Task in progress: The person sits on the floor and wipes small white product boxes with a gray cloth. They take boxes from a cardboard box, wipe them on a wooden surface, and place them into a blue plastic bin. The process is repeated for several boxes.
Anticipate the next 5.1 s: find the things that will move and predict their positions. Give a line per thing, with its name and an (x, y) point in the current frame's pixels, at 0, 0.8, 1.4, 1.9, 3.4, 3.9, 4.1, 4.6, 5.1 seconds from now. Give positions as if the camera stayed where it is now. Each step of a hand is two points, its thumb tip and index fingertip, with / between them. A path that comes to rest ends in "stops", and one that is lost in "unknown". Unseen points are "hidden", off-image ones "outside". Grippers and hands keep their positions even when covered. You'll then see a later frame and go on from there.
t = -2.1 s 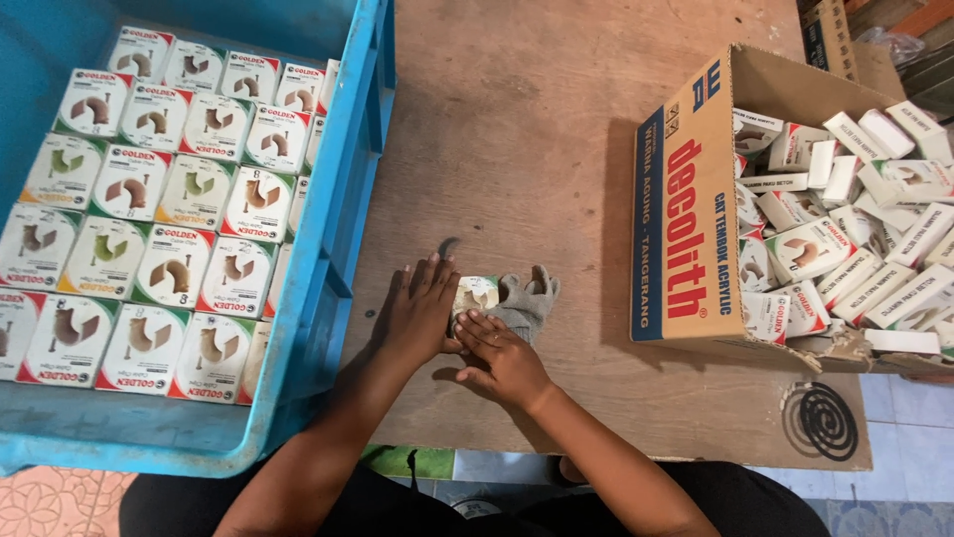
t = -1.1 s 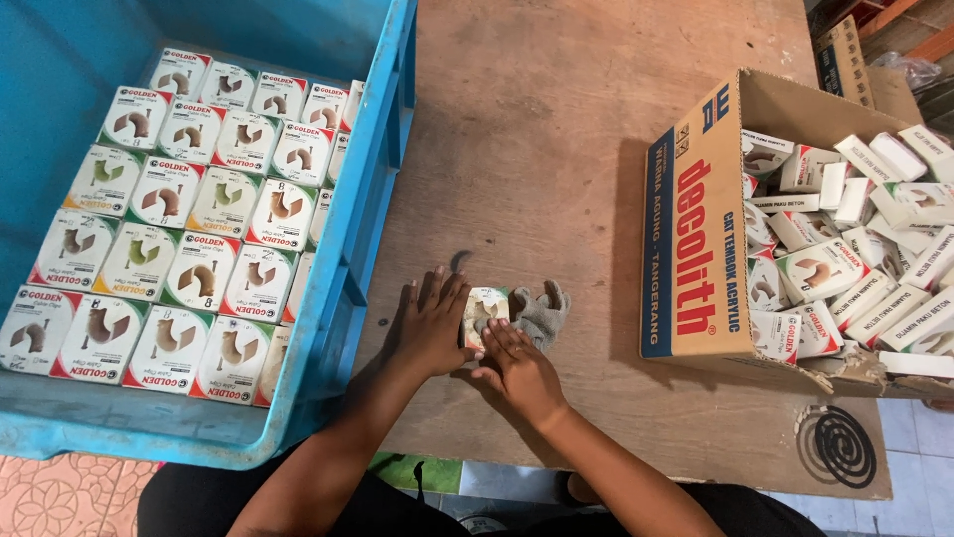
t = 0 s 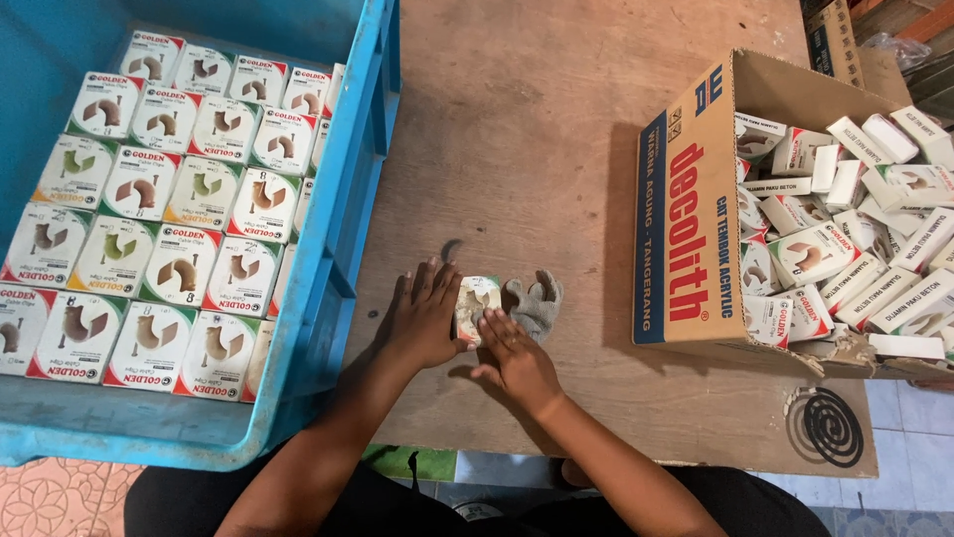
right hand: (467, 374)/(480, 321) (470, 375)/(477, 332) (461, 337)/(467, 297) (442, 342)/(456, 298) (466, 372)/(462, 337) (464, 375)/(461, 341) (481, 366)/(476, 341) stops

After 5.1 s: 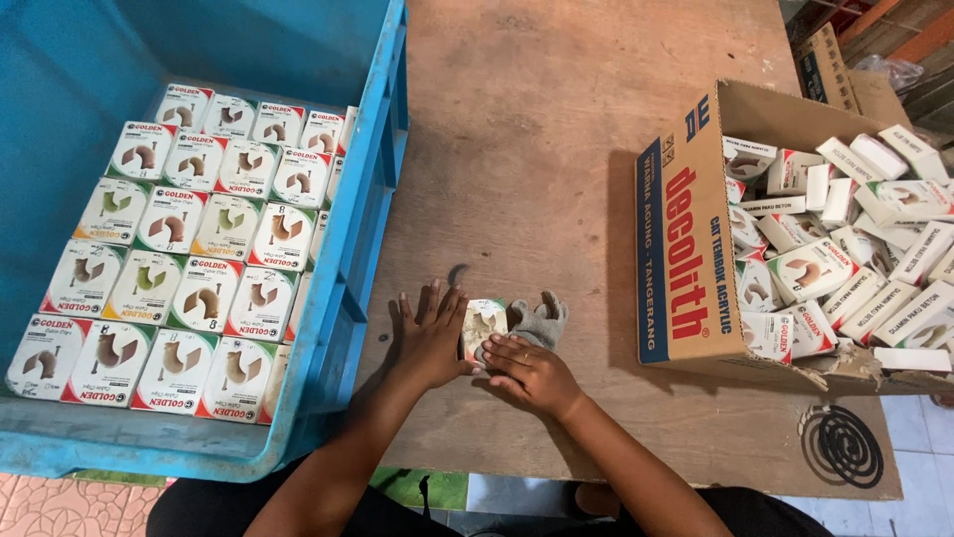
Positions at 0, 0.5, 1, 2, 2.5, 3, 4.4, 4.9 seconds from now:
small white cable clip box: (484, 327) (482, 315) (482, 309) (474, 325) (480, 324) (464, 321) (481, 324) (475, 330)
left hand: (478, 369)/(464, 296) (464, 371)/(464, 297) (454, 364)/(458, 293) (474, 364)/(461, 294) stops
right hand: (488, 382)/(484, 357) (450, 374)/(461, 327) (448, 353)/(460, 314) (464, 360)/(482, 313) (469, 393)/(473, 350) (458, 340)/(465, 303) (466, 404)/(466, 354) (484, 338)/(483, 311)

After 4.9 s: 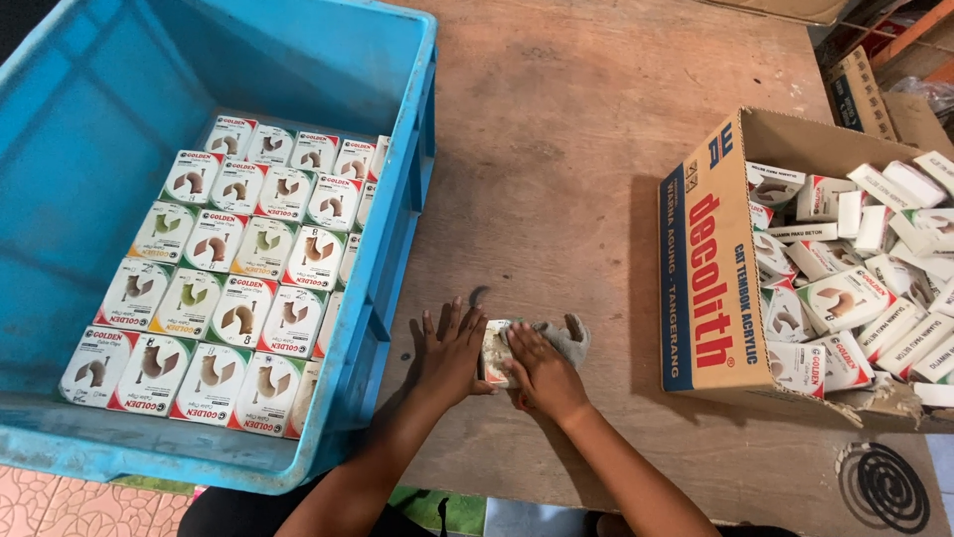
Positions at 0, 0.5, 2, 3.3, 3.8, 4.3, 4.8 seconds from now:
small white cable clip box: (498, 352) (498, 355) (507, 355) (555, 403) (521, 302) (398, 170) (299, 88)
left hand: (493, 391)/(484, 314) (493, 390)/(485, 314) (493, 390)/(498, 327) (535, 450)/(537, 371) (498, 357)/(504, 266) (370, 233)/(376, 131) (283, 136)/(289, 56)
right hand: (507, 359)/(507, 333) (494, 347)/(502, 317) (511, 398)/(506, 325) (567, 452)/(551, 361) (529, 364)/(523, 254) (398, 237)/(407, 123) (294, 135)/(300, 48)

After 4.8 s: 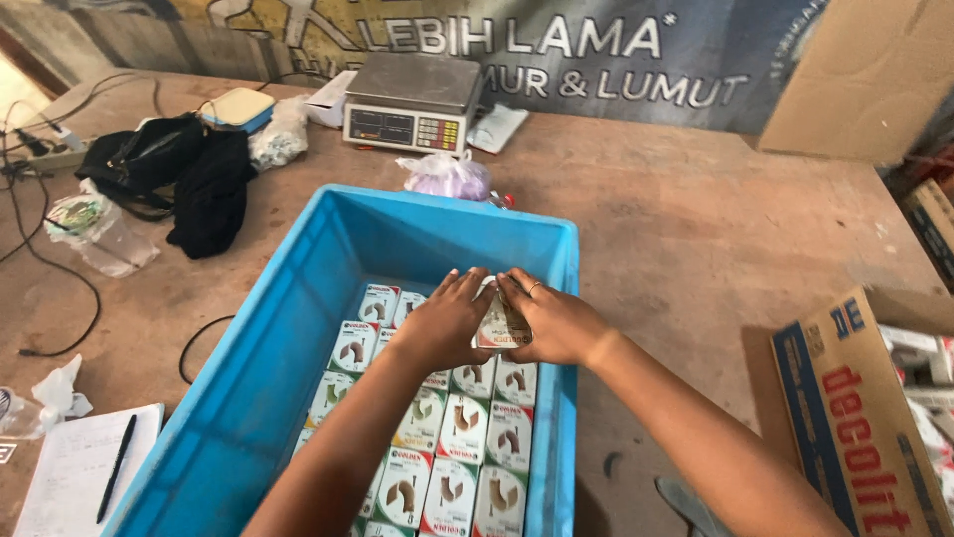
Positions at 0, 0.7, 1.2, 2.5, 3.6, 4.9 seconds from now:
small white cable clip box: (504, 318) (482, 312) (484, 321) (490, 328) (477, 314) hidden
left hand: (490, 358)/(493, 290) (473, 322)/(472, 271) (479, 326)/(480, 268) (483, 342)/(486, 301) (457, 290)/(451, 253) outside/(720, 523)
right hand: (506, 363)/(502, 283) (497, 296)/(485, 268) (493, 315)/(483, 270) (508, 338)/(492, 305) (475, 329)/(462, 287) outside/(742, 531)

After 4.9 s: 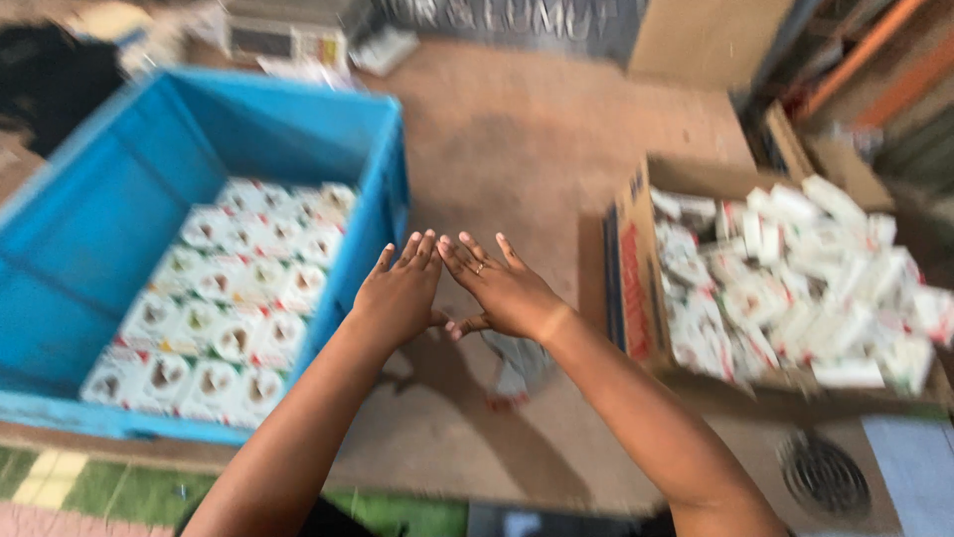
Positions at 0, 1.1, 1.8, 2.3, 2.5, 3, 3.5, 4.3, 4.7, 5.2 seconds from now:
left hand: (445, 322)/(439, 254) (610, 305)/(626, 223) (721, 269)/(736, 201) (652, 260)/(665, 212) (652, 256)/(655, 230) (649, 253)/(646, 227) (652, 255)/(647, 231) (651, 254)/(649, 219) (663, 253)/(663, 218) (664, 253)/(658, 222)
right hand: (449, 340)/(440, 246) (614, 317)/(626, 227) (734, 272)/(755, 194) (695, 272)/(696, 201) (682, 283)/(678, 226) (681, 284)/(672, 224) (685, 287)/(668, 223) (683, 288)/(672, 231) (691, 290)/(687, 233) (692, 284)/(688, 225)

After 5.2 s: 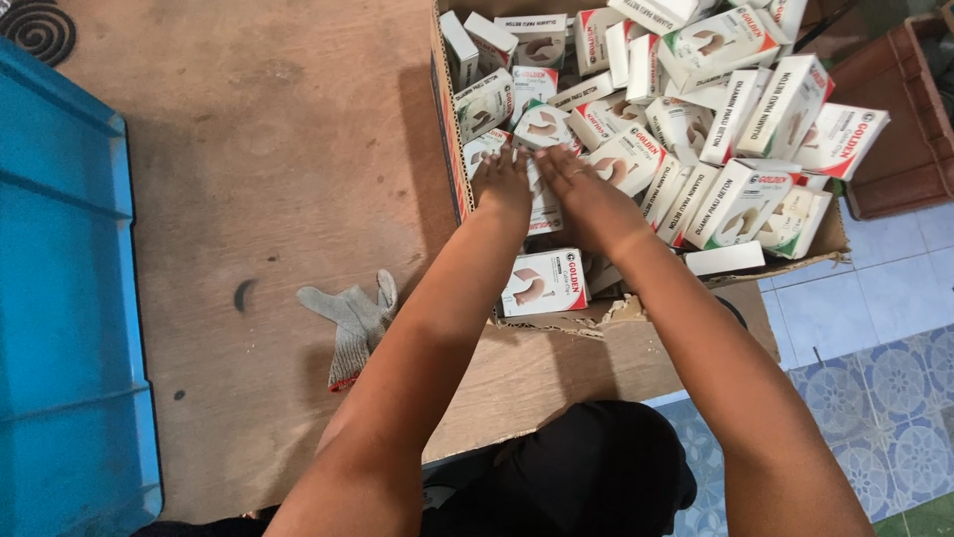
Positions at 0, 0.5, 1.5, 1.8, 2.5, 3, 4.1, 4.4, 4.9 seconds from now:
small white cable clip box: (543, 204) (545, 208) (530, 219) (398, 294) (241, 410) (253, 387) (260, 374) stops
gray cloth glove: (353, 324) (353, 324) (353, 324) (353, 324) (353, 324) (353, 324) (263, 383) (246, 392) (263, 384)
left hand: (530, 192)/(519, 149) (523, 192)/(524, 148) (505, 250)/(522, 108) (403, 301)/(396, 173) (264, 430)/(246, 355) (269, 412)/(265, 351) (280, 406)/(270, 342) stops
right hand: (557, 241)/(545, 163) (552, 243)/(542, 158) (534, 256)/(546, 128) (415, 316)/(416, 185) (294, 418)/(261, 345) (296, 411)/(267, 339) (314, 409)/(280, 401) (295, 436)/(286, 410) (297, 462)/(287, 401)

